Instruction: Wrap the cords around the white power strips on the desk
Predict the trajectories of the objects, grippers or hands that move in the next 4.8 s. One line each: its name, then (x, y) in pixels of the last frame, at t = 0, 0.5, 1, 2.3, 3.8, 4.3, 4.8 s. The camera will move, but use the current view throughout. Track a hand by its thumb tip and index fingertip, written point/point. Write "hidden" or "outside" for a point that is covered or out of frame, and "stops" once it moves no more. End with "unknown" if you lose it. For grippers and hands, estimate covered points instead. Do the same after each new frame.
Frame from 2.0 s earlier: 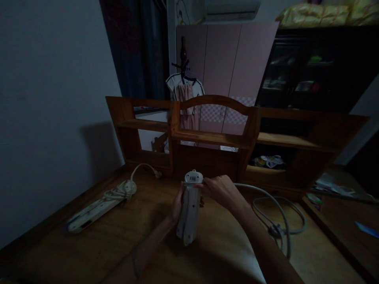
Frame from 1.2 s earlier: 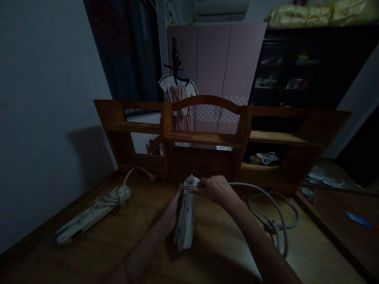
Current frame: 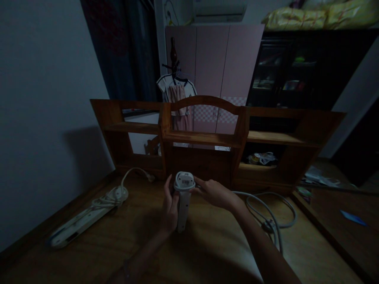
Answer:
white power strip with grey cord: (183, 204) (180, 205) (180, 208) (189, 208) (192, 209) (190, 207) (188, 204)
left hand: (178, 190)/(173, 177) (174, 192)/(169, 178) (173, 191)/(173, 180) (195, 204)/(195, 200) (202, 203)/(199, 200) unknown
right hand: (192, 190)/(191, 178) (189, 194)/(188, 180) (188, 192)/(191, 184) (197, 183)/(203, 185) unknown

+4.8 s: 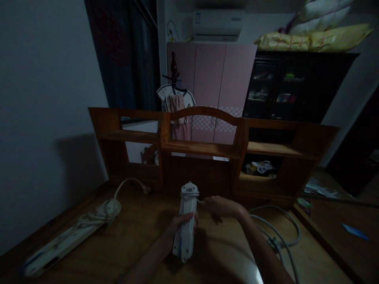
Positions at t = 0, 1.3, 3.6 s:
white power strip with grey cord: (187, 221) (198, 271) (192, 229)
left hand: (193, 214)/(197, 217) outside/(208, 262) (201, 222)/(200, 218)
right hand: (206, 207)/(206, 209) (204, 235)/(208, 230) unknown

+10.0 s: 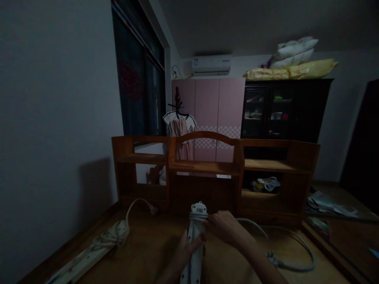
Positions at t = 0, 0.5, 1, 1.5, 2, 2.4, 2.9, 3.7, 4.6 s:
white power strip with grey cord: (195, 245) (193, 239) (197, 233) (219, 258) (208, 243) (189, 238) (194, 243) (195, 246) (193, 240)
left hand: (202, 233)/(199, 232) (201, 230)/(193, 220) (200, 241)/(191, 219) (212, 268)/(220, 250) (211, 252)/(201, 227) (198, 227)/(188, 218) (203, 233)/(198, 229) (206, 237)/(200, 230) unknown
right hand: (206, 222)/(214, 228) (207, 217)/(212, 223) (214, 220)/(212, 225) (216, 244)/(210, 235) (213, 220)/(209, 223) (209, 219)/(206, 223) (206, 222)/(214, 226) (205, 223)/(214, 226) (202, 216)/(208, 219)

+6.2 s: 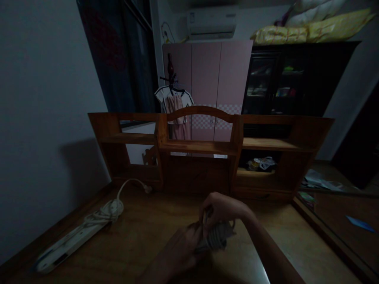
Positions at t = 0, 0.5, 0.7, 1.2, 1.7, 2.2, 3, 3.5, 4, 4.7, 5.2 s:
white power strip with grey cord: (204, 241) (190, 216) (181, 215) (183, 222) (183, 221) (170, 212) (201, 235) (198, 238) (179, 219) (176, 215) (177, 216)
right hand: (204, 230)/(201, 223) (201, 201)/(200, 206) (197, 199)/(196, 204) (190, 203)/(205, 206) (196, 202)/(205, 207) (211, 198)/(212, 201) (198, 211)/(199, 212) (200, 207)/(202, 209) (198, 205)/(199, 210) (207, 197)/(207, 200) (209, 198)/(208, 201)

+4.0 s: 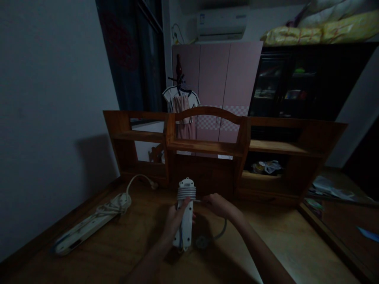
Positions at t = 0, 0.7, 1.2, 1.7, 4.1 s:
white power strip with grey cord: (185, 215) (182, 211) (183, 212) (187, 214) (202, 257)
right hand: (203, 203)/(204, 208) (213, 195)/(212, 198) (215, 197)/(214, 200) (218, 193)/(223, 194) (213, 213)/(212, 213)

